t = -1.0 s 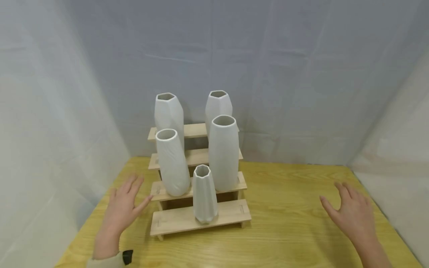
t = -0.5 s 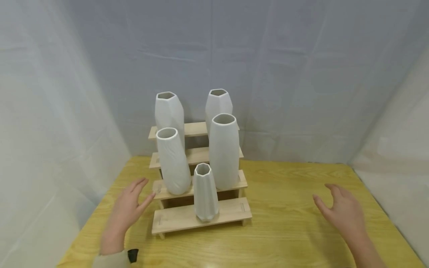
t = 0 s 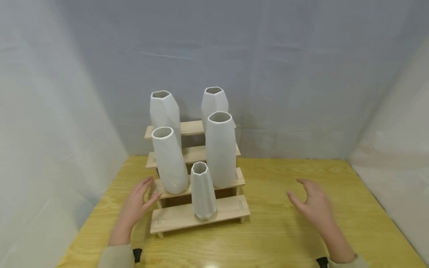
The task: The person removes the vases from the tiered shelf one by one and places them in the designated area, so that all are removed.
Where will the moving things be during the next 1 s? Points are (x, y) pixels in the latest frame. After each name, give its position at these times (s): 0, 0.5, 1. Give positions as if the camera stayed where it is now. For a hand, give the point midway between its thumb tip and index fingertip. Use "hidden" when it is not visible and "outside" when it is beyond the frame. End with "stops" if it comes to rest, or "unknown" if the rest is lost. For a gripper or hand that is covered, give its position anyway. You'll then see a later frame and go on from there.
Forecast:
right hand: (284, 184) (256, 188) (233, 190)

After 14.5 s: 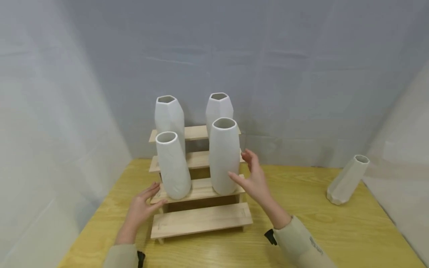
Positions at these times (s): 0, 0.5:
right hand: (231, 160) (223, 155)

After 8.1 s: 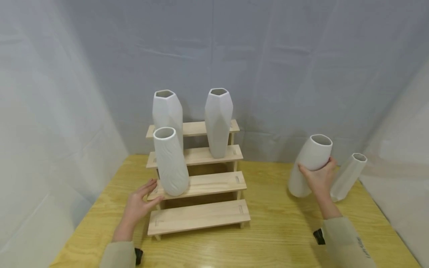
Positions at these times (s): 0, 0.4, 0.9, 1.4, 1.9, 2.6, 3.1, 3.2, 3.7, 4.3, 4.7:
large smooth white vase: (310, 165) (317, 166) (321, 170) stops
right hand: (305, 159) (311, 161) (317, 163) (316, 165) (316, 165) (317, 163) (297, 160) (290, 161) (253, 167) (232, 167) (217, 167)

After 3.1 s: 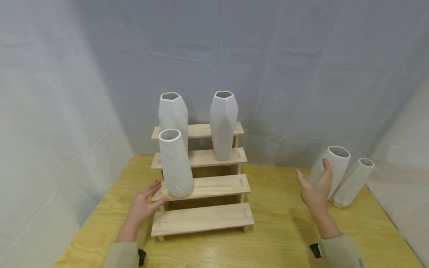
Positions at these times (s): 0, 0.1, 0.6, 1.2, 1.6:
right hand: (302, 164) (295, 164) (257, 170) (236, 169) (220, 169)

